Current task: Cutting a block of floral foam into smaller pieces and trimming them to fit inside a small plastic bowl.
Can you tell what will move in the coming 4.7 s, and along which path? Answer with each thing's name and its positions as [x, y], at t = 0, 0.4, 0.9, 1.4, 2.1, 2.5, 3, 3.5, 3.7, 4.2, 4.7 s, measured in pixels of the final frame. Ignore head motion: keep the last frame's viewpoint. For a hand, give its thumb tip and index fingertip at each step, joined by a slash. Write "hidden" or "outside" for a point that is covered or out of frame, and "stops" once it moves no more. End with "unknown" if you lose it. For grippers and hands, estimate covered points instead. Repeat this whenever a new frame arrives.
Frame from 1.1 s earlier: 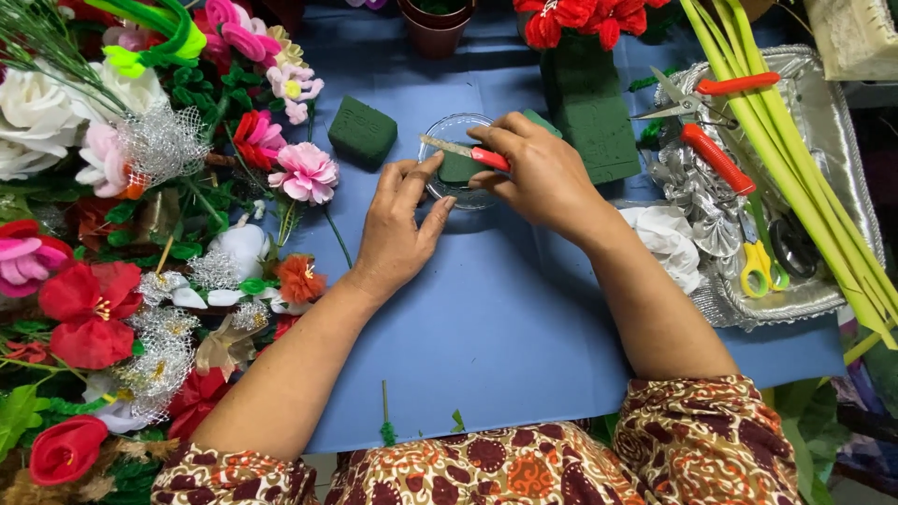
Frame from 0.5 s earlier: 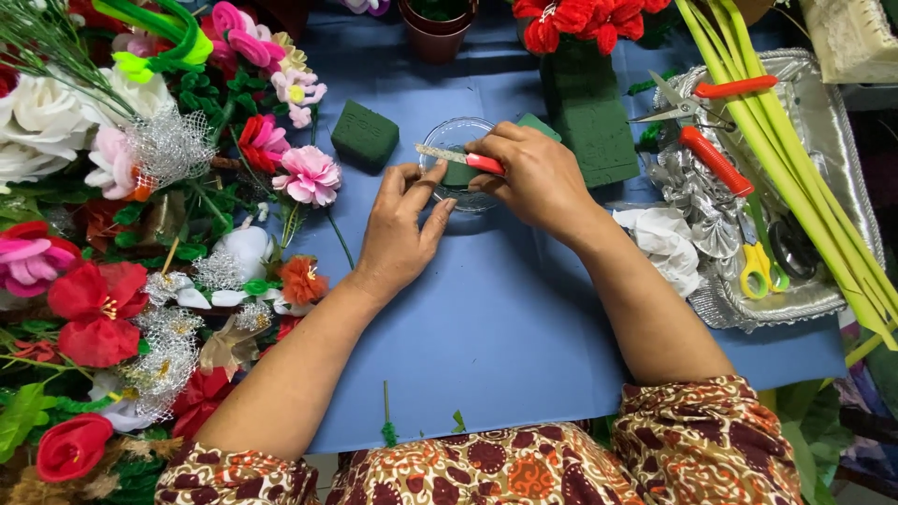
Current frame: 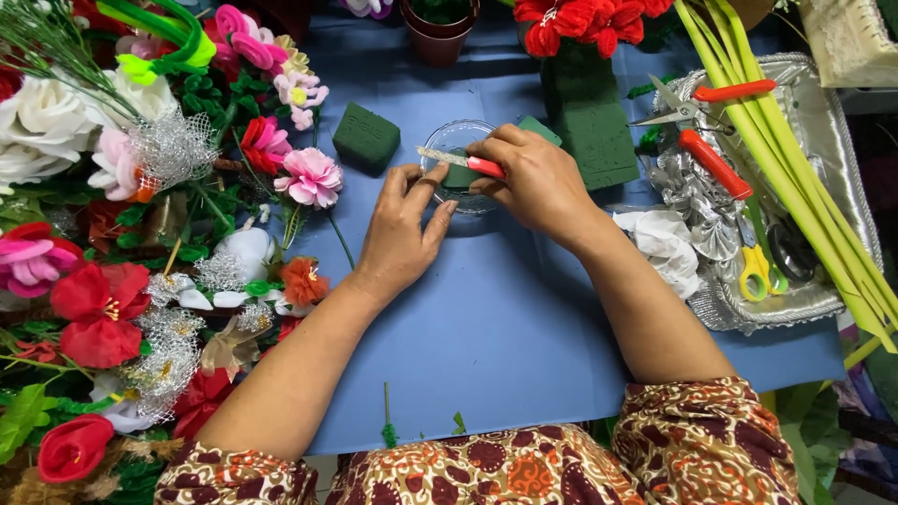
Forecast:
red-handled knife: [467, 163] [468, 162] [507, 130] [503, 136] [491, 146] [497, 142] [511, 126] [520, 127] [514, 129] [520, 123] [527, 126]
green foam cube: [365, 137] [365, 137] [365, 137] [365, 137] [344, 111] stops
small green foam slice: [537, 133] [537, 133] hidden hidden hidden hidden hidden hidden hidden [522, 143] [524, 147]
left hand: [452, 202]/[447, 164] [452, 203]/[448, 161] [451, 202]/[446, 154] [451, 201]/[434, 151] [420, 182]/[385, 138] [440, 195]/[429, 147] [456, 204]/[429, 152] [458, 207]/[442, 166] [457, 205]/[439, 161] [463, 212]/[452, 174] [461, 212]/[450, 179]
right hand: [473, 192]/[472, 156] [473, 192]/[472, 153] [507, 153]/[503, 125] [506, 160]/[503, 134] [493, 166]/[493, 134] [508, 160]/[503, 135] [520, 145]/[511, 121] [535, 154]/[543, 126] [533, 157]/[534, 124] [535, 159]/[535, 119] [538, 153]/[544, 132]

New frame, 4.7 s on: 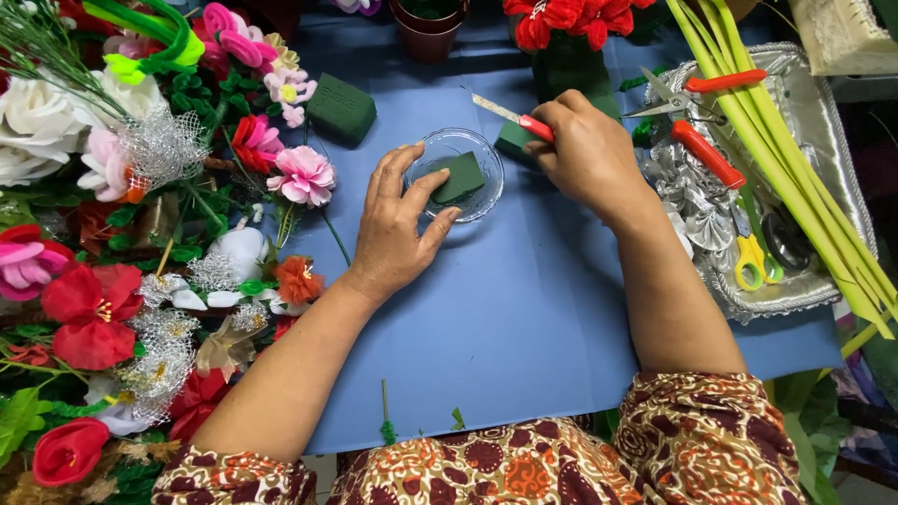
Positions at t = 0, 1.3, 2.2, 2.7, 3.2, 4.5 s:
red-handled knife: [521, 121] [480, 143] [521, 101] [525, 103] [513, 134] [533, 170]
small green foam slice: [518, 142] [458, 133] [506, 102] [511, 125] stops
left hand: [456, 207]/[444, 174] [445, 202]/[436, 166] [454, 208]/[435, 167] [472, 233]/[449, 170] [463, 213]/[426, 141] [459, 209]/[424, 140]
right hand: [532, 148]/[537, 126] [476, 144]/[471, 113] [518, 118]/[523, 88] [525, 112]/[524, 94] [513, 140]/[528, 144] [556, 201]/[553, 172]

